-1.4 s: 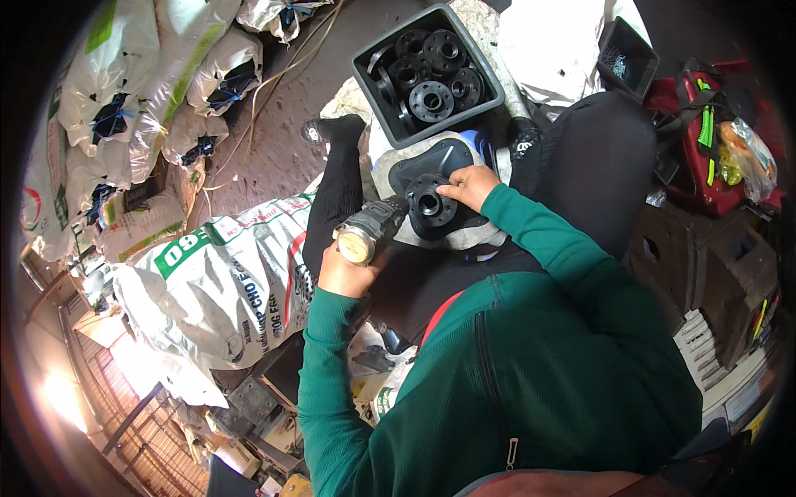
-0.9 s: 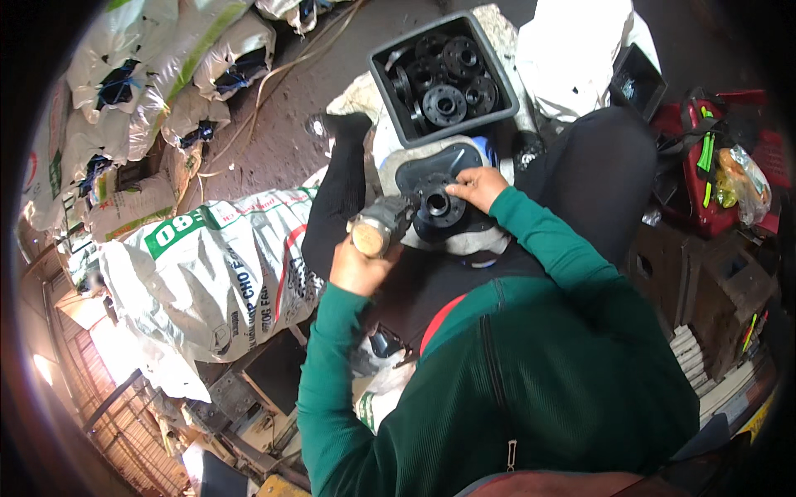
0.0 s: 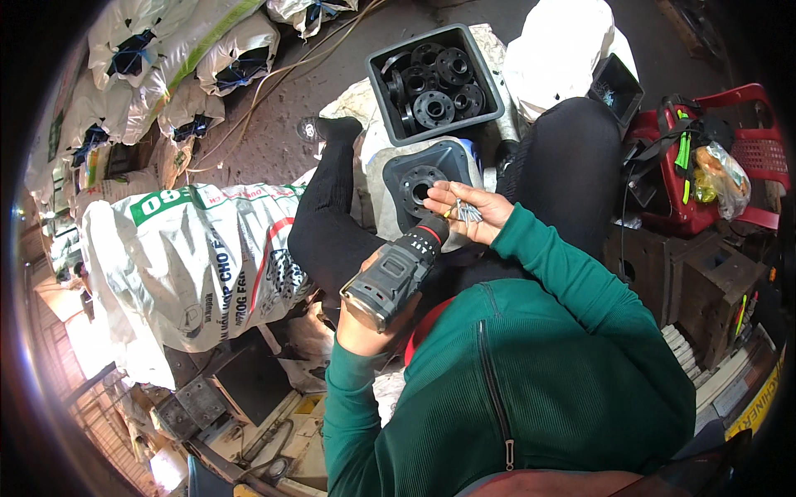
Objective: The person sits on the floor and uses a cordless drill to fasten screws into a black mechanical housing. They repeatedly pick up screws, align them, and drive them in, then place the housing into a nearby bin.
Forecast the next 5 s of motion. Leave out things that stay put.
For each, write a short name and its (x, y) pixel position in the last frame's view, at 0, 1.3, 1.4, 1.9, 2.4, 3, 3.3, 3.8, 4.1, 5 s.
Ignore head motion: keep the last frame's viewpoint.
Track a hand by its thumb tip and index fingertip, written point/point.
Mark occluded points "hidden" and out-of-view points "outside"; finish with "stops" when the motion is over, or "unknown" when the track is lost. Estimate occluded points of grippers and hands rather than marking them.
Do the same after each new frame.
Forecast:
grey cordless drill: (396, 272) (368, 269) (366, 264) (371, 231) (368, 226) (366, 228) (348, 243) (356, 234) (366, 226) (388, 212)
left hand: (412, 296)/(402, 263) (383, 290)/(370, 259) (382, 287)/(368, 253) (386, 253)/(373, 212) (383, 250)/(368, 207) (382, 250)/(367, 209) (368, 268)/(352, 229) (373, 258)/(360, 223) (380, 250)/(365, 209) (379, 241)/(377, 213)
right hand: (456, 185)/(435, 185) (451, 187)/(448, 192) (445, 180)/(442, 182) (438, 173)/(438, 175) (438, 171)/(440, 180) (439, 173)/(440, 175) (431, 172)/(444, 187) stops

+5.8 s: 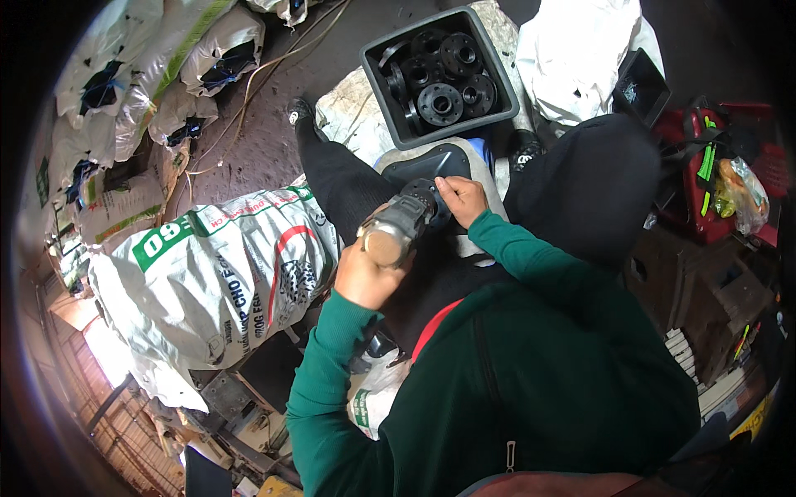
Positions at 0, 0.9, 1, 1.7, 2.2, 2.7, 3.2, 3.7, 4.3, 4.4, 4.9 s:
grey cordless drill: (397, 226) (385, 303) (377, 303) (373, 307) (391, 309) (377, 279) (387, 272) (383, 275) (414, 299) (414, 299) (392, 292)
left hand: (406, 256)/(397, 225) (403, 321)/(390, 293) (398, 325)/(383, 296) (395, 333)/(377, 298) (394, 323)/(389, 293) (388, 299)/(372, 261) (389, 288)/(391, 255) (393, 297)/(386, 265) (429, 318)/(416, 280) (429, 318)/(416, 280) (413, 313)/(401, 279)
right hand: (437, 181)/(447, 195) (453, 199)/(427, 208) (448, 213)/(428, 213) (441, 225)/(433, 223) (446, 220)/(439, 226) (452, 195)/(450, 197) (440, 196)/(440, 202) (438, 191)/(443, 196) (468, 190)/(439, 209) (466, 191)/(436, 211) (449, 221)/(432, 222)

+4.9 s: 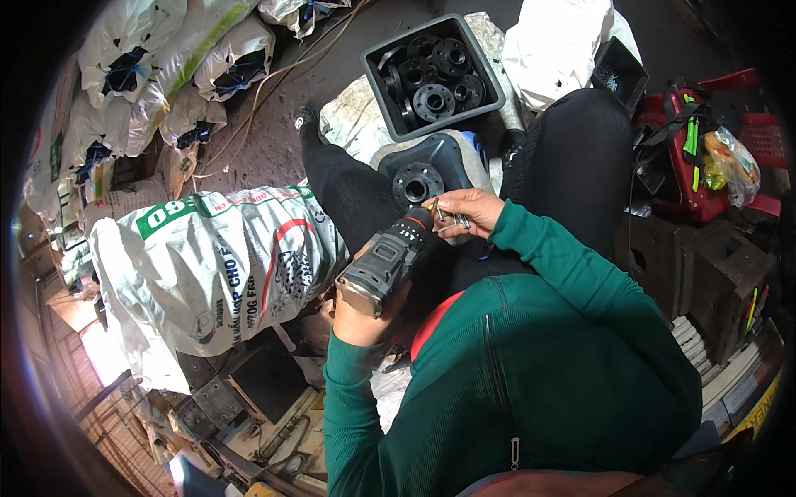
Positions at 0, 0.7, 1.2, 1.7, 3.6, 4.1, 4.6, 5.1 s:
grey cordless drill: (384, 263) (383, 272) (394, 276) (388, 257) (409, 298) stops
black horn housing with flange: (420, 174) (420, 174) (420, 174) (420, 174) (380, 142) hidden hidden hidden
left hand: (406, 287)/(393, 250) (402, 294)/(389, 259) (405, 291)/(393, 252) (400, 277)/(392, 245) (448, 299)/(436, 253) (436, 296)/(431, 276) (368, 310)/(349, 269) (170, 266)/(162, 262)
right hand: (442, 200)/(425, 205) (443, 191)/(436, 194) (441, 194)/(432, 202) (452, 191)/(447, 198) (407, 146)/(421, 154) (334, 283)/(341, 275) (459, 62)/(470, 52) (457, 45)/(464, 44)

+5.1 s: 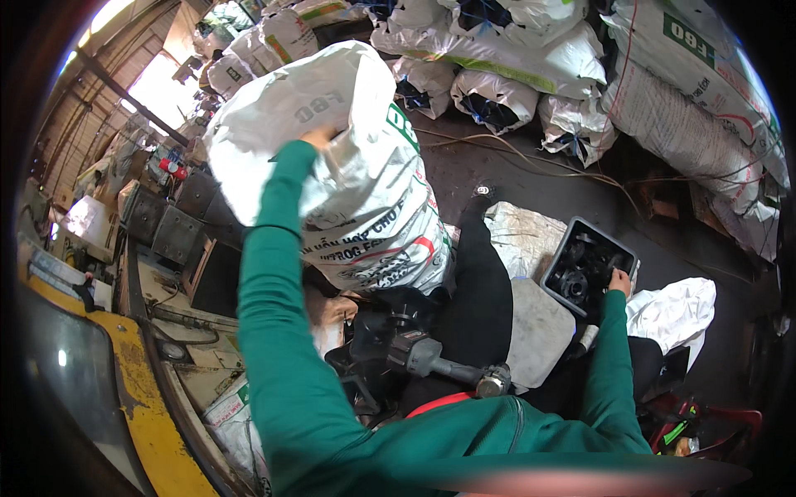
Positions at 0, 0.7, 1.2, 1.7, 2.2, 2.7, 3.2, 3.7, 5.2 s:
grey cordless drill: (455, 370) (455, 370) (455, 370) (455, 370) (458, 385) (465, 355) (488, 354) (489, 358) (508, 301)
black horn housing: hidden (306, 149) (500, 242) (528, 319) (544, 318) (547, 319) (554, 320) (554, 320) (545, 318)
black round flange: hidden hidden hidden (560, 319) (537, 319) (539, 321) (543, 322) (543, 322) (530, 326)
left hand: (342, 144)/(334, 130) (280, 157)/(274, 156) (413, 267)/(419, 231) (532, 374)/(536, 356) (444, 391)/(474, 363) (463, 374)/(480, 352) (486, 374)/(506, 349) (485, 371)/(506, 352) (504, 320)/(515, 296)
right hand: (612, 267)/(614, 270) (614, 311)/(611, 311) (613, 306)/(609, 307) (558, 330)/(562, 327) (529, 330)/(536, 327) (544, 324)/(544, 315) (554, 341)/(552, 321) (548, 341)/(545, 326) (545, 318)/(536, 328)

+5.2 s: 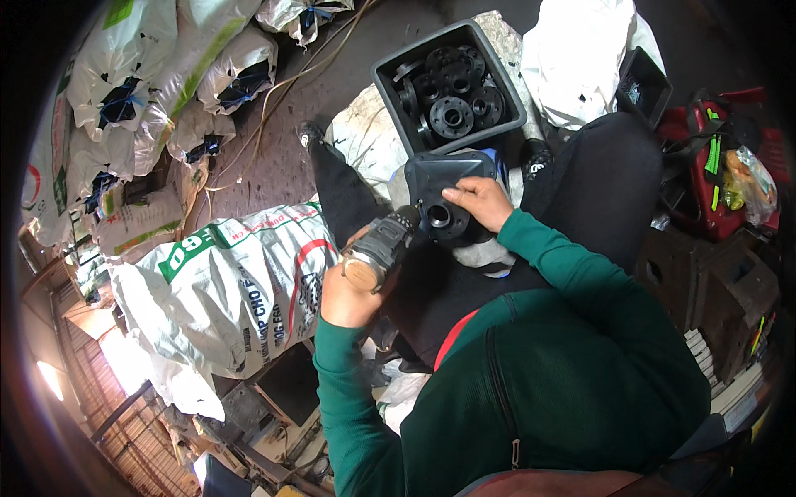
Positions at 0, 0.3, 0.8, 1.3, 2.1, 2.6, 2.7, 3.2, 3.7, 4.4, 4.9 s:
grey cordless drill: (379, 248) (376, 230) (370, 231) (376, 226) (386, 219) (390, 223) (377, 240) (425, 319) (430, 316) (385, 286) (402, 255)
black round flange: (443, 215) (437, 204) (430, 203) (430, 204) (439, 208) (440, 204) stops
left hand: (391, 271)/(378, 238) (386, 257)/(375, 232) (376, 256)/(366, 242) (380, 252)/(370, 236) (387, 249)/(384, 222) (400, 249)/(388, 226) (394, 262)/(385, 241) (441, 325)/(429, 296) (441, 324)/(428, 294) (404, 303)/(383, 271) (411, 276)/(396, 239)
right hand: (446, 193)/(454, 205) (439, 179)/(445, 191) (431, 176)/(439, 189) (434, 177)/(441, 191) (446, 192)/(472, 203) (449, 192)/(472, 198) (449, 190)/(471, 196) (488, 217)/(469, 202) (478, 222)/(461, 208) (478, 196)/(472, 192) (466, 203)/(466, 203)

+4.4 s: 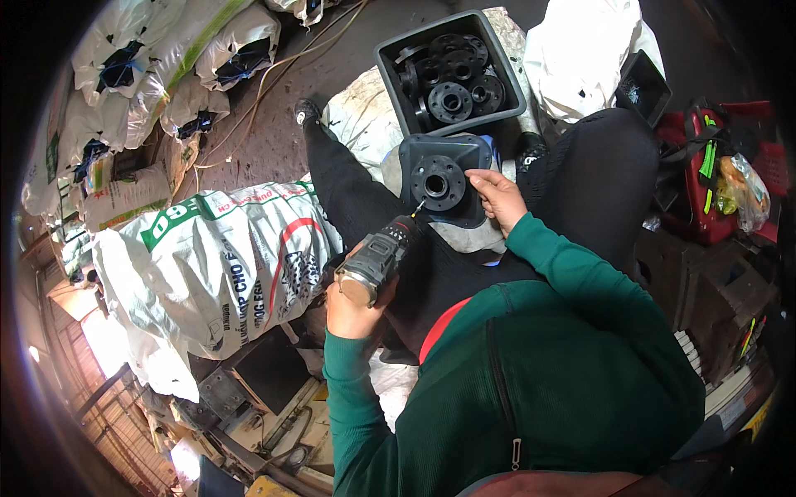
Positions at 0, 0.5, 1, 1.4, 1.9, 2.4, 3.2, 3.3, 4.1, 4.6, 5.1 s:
grey cordless drill: (374, 262) (393, 233) (371, 253) (427, 304) (432, 303) (432, 303) (422, 310) (415, 318) (388, 347) (375, 349) (378, 347)
black horn housing: (444, 174) (444, 175) (444, 178) (445, 175) (449, 180) (440, 170) (445, 162) (443, 166) (435, 153) stops
black round flange: (437, 183) (438, 188) (438, 189) (438, 185) (444, 173) (441, 175) (443, 169) stops
left hand: (393, 282)/(372, 248) (401, 254)/(388, 214) (386, 274)/(381, 242) (426, 323)/(420, 271) (435, 207)/(424, 192) (422, 193)/(421, 182) (434, 309)/(428, 265) (436, 329)/(429, 285) (208, 496)/outside (224, 487)/(219, 495) outside
right hand: (473, 180)/(466, 176) (460, 187)/(459, 188) (459, 190)/(463, 194) (458, 174)/(459, 197) (465, 158)/(474, 174) (455, 177)/(461, 188) (460, 178)/(474, 185) (463, 191)/(476, 193) (409, 315)/(408, 305) (397, 322)/(396, 308) (399, 316)/(400, 307)

